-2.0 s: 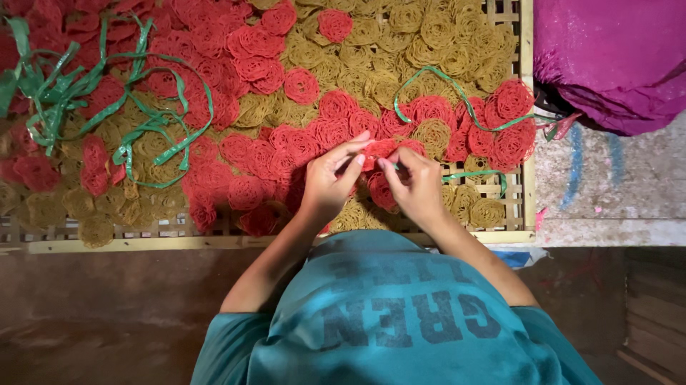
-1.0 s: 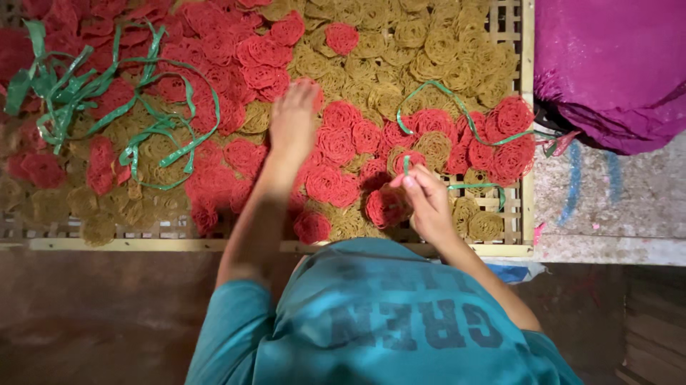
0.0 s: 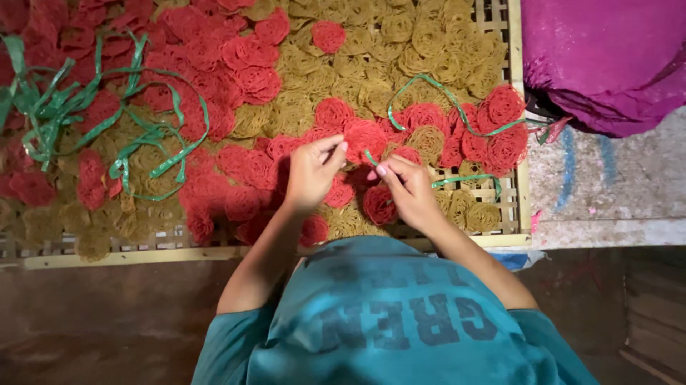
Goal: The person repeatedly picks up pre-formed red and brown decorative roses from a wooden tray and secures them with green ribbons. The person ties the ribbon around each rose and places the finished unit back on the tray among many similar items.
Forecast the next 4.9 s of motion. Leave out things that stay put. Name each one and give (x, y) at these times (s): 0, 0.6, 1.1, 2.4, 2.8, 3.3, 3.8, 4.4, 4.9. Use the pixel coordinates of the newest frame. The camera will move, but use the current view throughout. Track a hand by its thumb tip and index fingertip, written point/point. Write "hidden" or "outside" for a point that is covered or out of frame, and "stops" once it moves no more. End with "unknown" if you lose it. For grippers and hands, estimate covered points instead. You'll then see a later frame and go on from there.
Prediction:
red rose: (364, 141) (380, 153) (378, 185) (382, 202) (373, 209) (376, 209) (377, 207) stops
brown rose: (426, 144) (426, 144) (426, 144) (329, 128) (301, 137) (348, 159) (356, 162) (367, 171) (372, 176)
left hand: (345, 146)/(348, 138) (363, 166)/(366, 149) (369, 190)/(371, 183) (328, 132)/(332, 113) (302, 137)/(299, 110) (338, 167)/(349, 134) (349, 174)/(358, 141) (349, 183)/(372, 159) (360, 187)/(378, 180)
right hand: (379, 169)/(374, 178) (381, 167)/(375, 175) (380, 190)/(372, 184) (387, 166)/(382, 157) (373, 173)/(368, 163) (363, 176)/(363, 172) (365, 175)/(366, 171) (372, 176)/(378, 174) (399, 188)/(396, 163)

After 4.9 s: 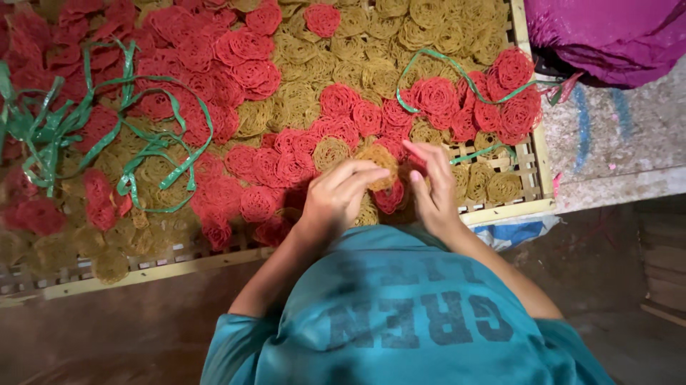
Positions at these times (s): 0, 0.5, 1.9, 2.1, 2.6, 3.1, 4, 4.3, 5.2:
green ribbon: (454, 160) (448, 166) (453, 165) (451, 164) (472, 159) (453, 163) (454, 160) (452, 161) (448, 165)
long green ribbon: (468, 78) (468, 78) (417, 98) (418, 109) stops
brown rose: (376, 168) hidden (393, 194) (391, 201) (405, 188) hidden hidden hidden hidden
brown rose: hidden hidden hidden hidden (366, 18) (361, 134) (369, 144) (376, 155) (383, 176)
left hand: (365, 180)/(383, 171) (387, 164)/(406, 155) (306, 119)/(301, 98) (320, 63)/(318, 36) (353, 26)/(353, 11) (342, 135)/(350, 123) (355, 152)/(363, 132) (362, 162)/(368, 150) (372, 176)/(376, 165)
right hand: (405, 176)/(399, 150) (389, 184)/(387, 168) (392, 156)/(389, 151) (391, 162)/(389, 160) (415, 151)/(409, 152) (375, 137)/(377, 128) (373, 150)/(379, 147) (380, 159)/(385, 156) (389, 177)/(393, 174)

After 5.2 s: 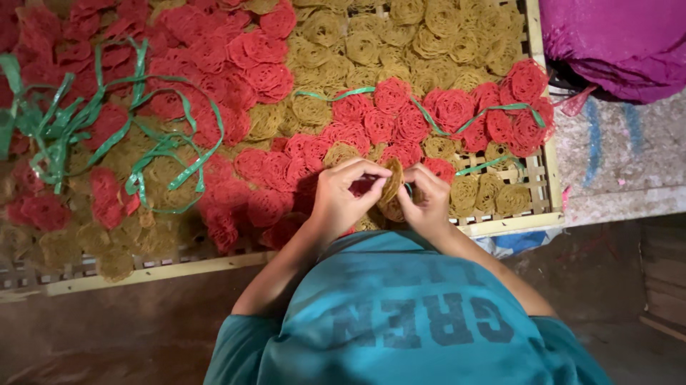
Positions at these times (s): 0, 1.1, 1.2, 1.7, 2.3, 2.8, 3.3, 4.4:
long green ribbon: (428, 117) (428, 117) (428, 117) (447, 116) (451, 118) (453, 118) (459, 88) (456, 88)
brown rose: (312, 108) (312, 108) (312, 108) (348, 133) (366, 146) (370, 148) (373, 153) (352, 152)
brown rose: (392, 182) (385, 202) (389, 202) (390, 194) (391, 196) (395, 200) stops
red rose: (392, 94) (392, 94) (392, 94) (386, 103) (385, 110) stops
left hand: (382, 182)/(386, 171) (351, 140)/(357, 121) (311, 122)/(316, 92) (335, 139)/(348, 137) (361, 159)/(365, 151) (367, 166)/(368, 150) (370, 170)/(371, 145) (353, 164)/(365, 151)
right hand: (398, 183)/(401, 180) (413, 178)/(404, 187) (414, 178)/(405, 186) (386, 164)/(384, 161) (379, 160)/(381, 156) (382, 159)/(384, 168) (384, 160)/(381, 170) (385, 169)/(380, 178)

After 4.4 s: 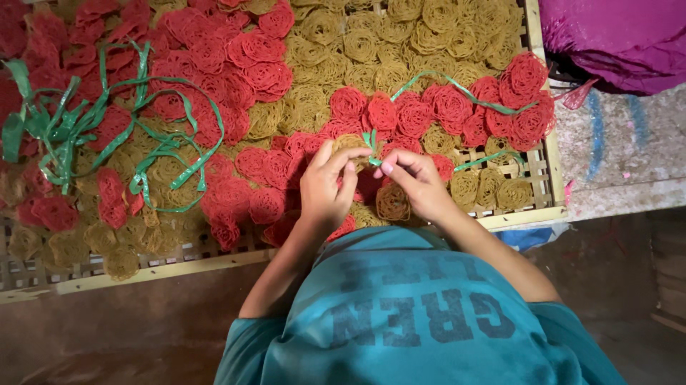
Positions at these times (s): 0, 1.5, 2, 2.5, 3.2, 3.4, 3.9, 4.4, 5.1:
long green ribbon: (456, 84) (394, 124) stops
brown rose: (352, 151) (266, 88) (364, 152) (367, 154) (369, 160) (370, 159) (372, 160) (371, 157) (374, 169)
left hand: (353, 163)/(364, 150) (277, 95)/(261, 59) (358, 156)/(353, 119) (363, 163)/(355, 121) (354, 171)/(371, 133) (361, 169)/(372, 138) (359, 169)/(364, 156) (365, 169)/(366, 155) (367, 167)/(366, 158)
right hand: (385, 167)/(381, 176) (393, 157)/(394, 156) (380, 157)/(384, 154) (377, 163)/(381, 159) (378, 165)/(381, 159) (379, 166)/(379, 158) (380, 168)/(379, 157) (383, 163)/(378, 154) (384, 166)/(380, 150)

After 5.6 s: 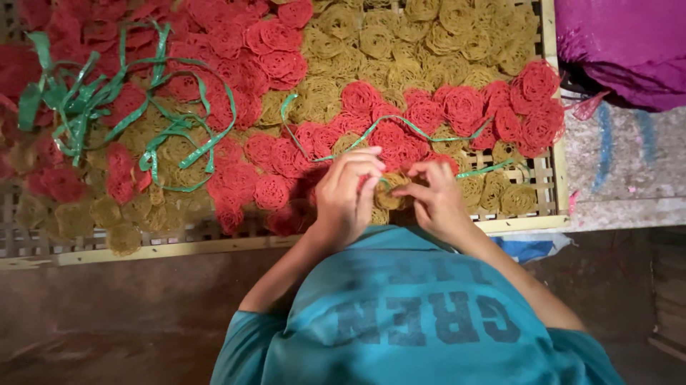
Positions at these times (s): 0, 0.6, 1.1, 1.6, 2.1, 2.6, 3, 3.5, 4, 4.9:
green ribbon: (458, 176) (470, 170) (455, 176) (459, 177) (461, 177) (463, 177) (464, 177) (469, 177) (468, 174) (471, 182)
brown rose: hidden hidden (364, 132) (379, 144) (391, 144) (393, 146) (398, 153) (391, 172) (396, 195) (402, 195)
left hand: (376, 171)/(376, 170) (299, 108)/(288, 86) (343, 136)/(354, 121) (365, 156)/(370, 138) (378, 162)/(382, 132) (379, 162)/(385, 134) (374, 174)/(394, 144) (393, 180)/(406, 165) (351, 36)/(355, 5) (378, 143)/(387, 121)
right hand: (414, 195)/(397, 187) (416, 162)/(414, 166) (395, 163)/(392, 159) (390, 160)/(393, 157) (394, 161)/(396, 158) (394, 160)/(398, 160) (397, 163)/(403, 164) (422, 179)/(424, 158) (409, 175)/(398, 180) (399, 146)/(404, 149)

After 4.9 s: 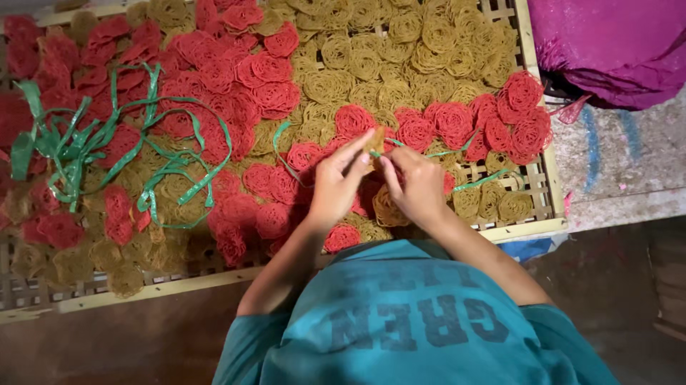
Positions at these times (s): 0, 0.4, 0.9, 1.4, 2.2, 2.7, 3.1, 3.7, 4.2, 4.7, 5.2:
brown rose: (374, 147) (384, 167) (383, 208) (388, 205) (386, 202) hidden hidden hidden hidden hidden hidden
brown rose: hidden hidden hidden (351, 124) (380, 152) (385, 184) (389, 209) (387, 203) (388, 200) hidden hidden
brown rose: hidden hidden hidden hidden hidden hidden (331, 46) (363, 135) (376, 140) (386, 199) (383, 207)
left hand: (363, 158)/(370, 136) (368, 174)/(378, 165) (328, 102)/(344, 75) (333, 129)/(347, 123) (367, 171)/(377, 145) (385, 173)/(407, 150) (342, 51)/(332, 28) (342, 136)/(359, 127) (359, 143)/(374, 124) (369, 195)/(393, 171) (282, 74)/(273, 34)
right hand: (383, 159)/(388, 161) (389, 181)/(387, 166) (400, 179)/(388, 185) (387, 168)/(378, 173) (384, 167)/(386, 164) (404, 184)/(397, 178) (403, 177)/(388, 184) (382, 159)/(374, 173) (386, 159)/(379, 174) (410, 180)/(405, 153) (411, 186)/(398, 190)

